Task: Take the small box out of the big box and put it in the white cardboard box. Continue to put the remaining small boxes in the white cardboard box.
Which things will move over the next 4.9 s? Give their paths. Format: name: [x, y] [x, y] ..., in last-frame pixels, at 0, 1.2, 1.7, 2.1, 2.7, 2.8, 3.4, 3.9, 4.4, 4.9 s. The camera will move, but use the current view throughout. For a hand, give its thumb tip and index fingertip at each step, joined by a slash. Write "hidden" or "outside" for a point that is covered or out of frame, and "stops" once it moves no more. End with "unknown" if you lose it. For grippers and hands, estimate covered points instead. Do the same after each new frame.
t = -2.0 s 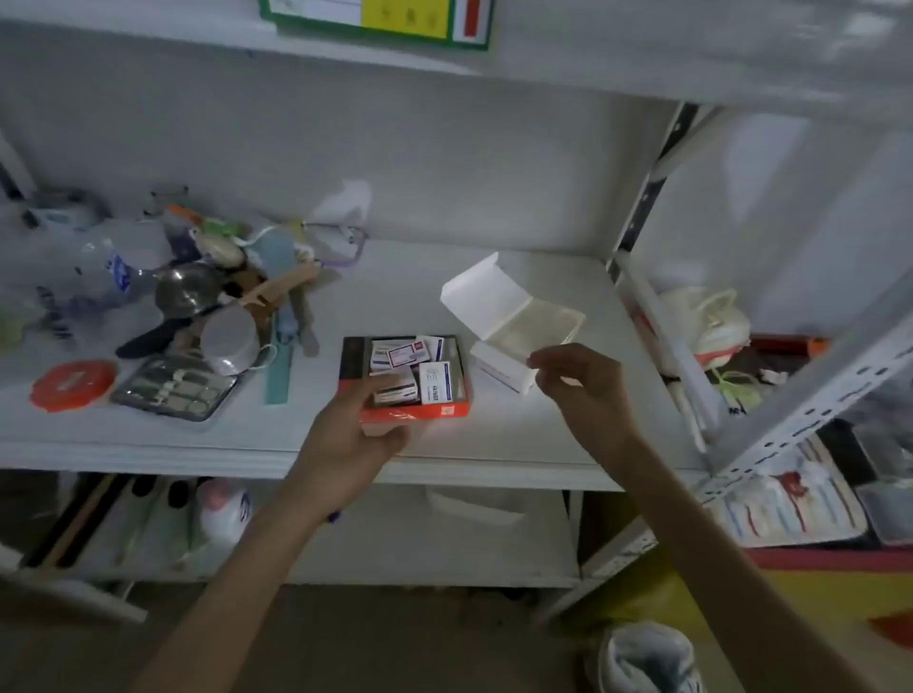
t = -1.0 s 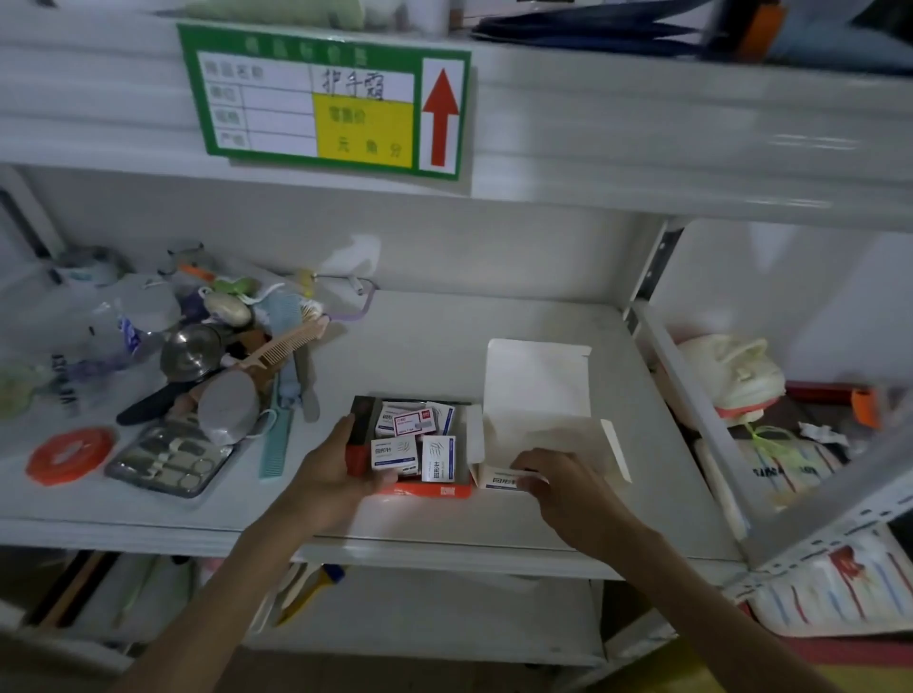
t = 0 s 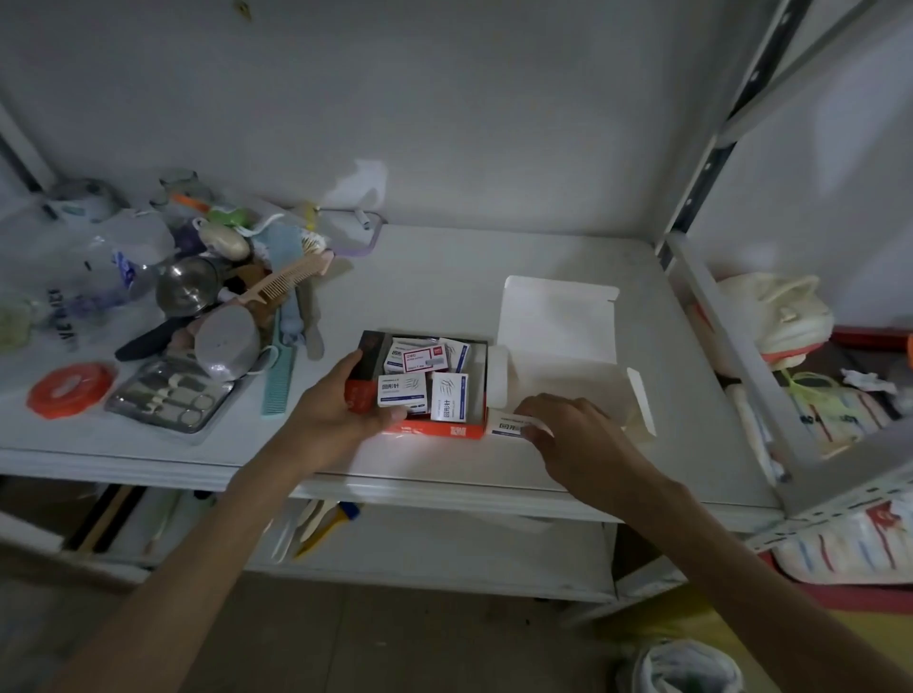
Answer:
small white and blue box: [402, 390] [402, 372] [517, 345] [545, 394] stops
small white and blue box: [449, 397] [449, 397] [449, 397] [451, 395] [453, 364] [482, 357] [583, 359] [562, 399] [557, 411] [560, 419]
left hand: [412, 412]/[389, 354] [406, 399]/[395, 355] [489, 373]/[474, 328] [459, 411]/[471, 378] [471, 338]/[473, 331] [508, 330]/[513, 329] [439, 328]/[446, 317] [430, 423]/[410, 387] [477, 376]/[451, 355] [468, 362]/[451, 338]
right hand: [523, 427]/[513, 417] [450, 355]/[437, 350] [524, 336]/[529, 342] [547, 393]/[560, 397] [540, 356]/[524, 361] [534, 341]/[521, 344] [586, 364]/[571, 349] [567, 403]/[572, 385] [553, 413]/[572, 412] [550, 399]/[520, 412]

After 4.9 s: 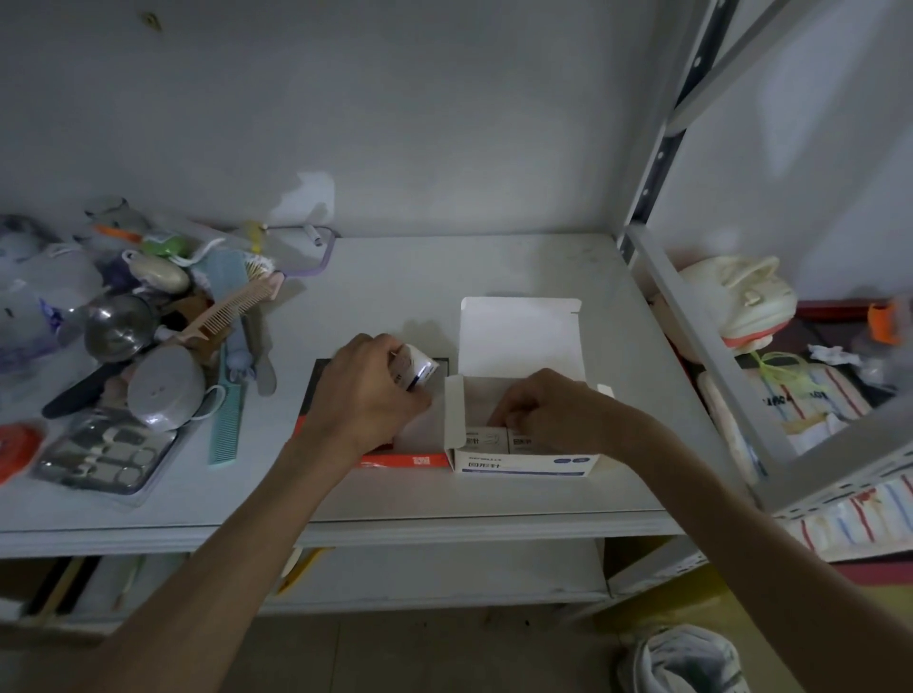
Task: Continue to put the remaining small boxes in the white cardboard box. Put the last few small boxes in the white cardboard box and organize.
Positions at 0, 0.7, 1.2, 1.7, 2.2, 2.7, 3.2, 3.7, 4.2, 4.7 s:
small white and blue box: [414, 367] [515, 386] [492, 410] [485, 415] stops
small white and blue box: hidden hidden [370, 385] [366, 385] [400, 345] [519, 362] [545, 381] [524, 406] [524, 411] hidden
left hand: [426, 388]/[407, 362] [480, 374]/[483, 320] [374, 388]/[356, 377] [347, 401]/[365, 367] [411, 367]/[396, 330] [529, 387]/[516, 334] [457, 376]/[440, 360] [438, 396]/[452, 414] [423, 399]/[424, 390] [377, 445]/[365, 385]
right hand: [516, 418]/[485, 436] [520, 381]/[524, 380] [500, 408]/[500, 410] [489, 409]/[496, 413] [510, 366]/[502, 376] [532, 351]/[531, 360] [563, 362]/[583, 392] [542, 381]/[556, 391] [541, 397]/[547, 413] [514, 373]/[507, 386]

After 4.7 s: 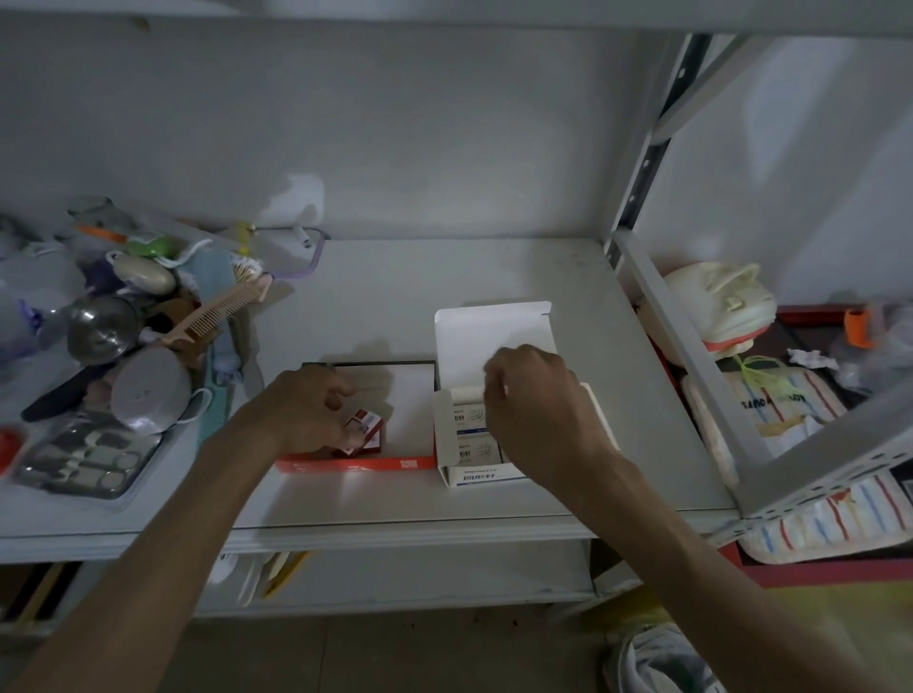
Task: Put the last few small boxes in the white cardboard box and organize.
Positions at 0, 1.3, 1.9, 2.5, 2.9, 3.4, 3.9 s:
red and black open box: [361, 417] [333, 406] [332, 408] [331, 410] [337, 421] [350, 423] [351, 419]
small red box: [358, 426] [319, 415] [325, 424] [318, 437] stops
small red box: [369, 442] [295, 412] [285, 426] [284, 438] stops
left hand: [365, 448]/[354, 388] [334, 427]/[341, 402] [314, 471]/[324, 414] [317, 469]/[325, 413] [324, 483]/[333, 428] [339, 485]/[346, 428] [343, 481]/[346, 425]
right hand: [500, 378]/[494, 391] [326, 425]/[339, 394] [346, 424]/[351, 419] [380, 384]/[350, 362] [565, 425]/[601, 419] [558, 413]/[560, 433] [544, 415]/[556, 432]

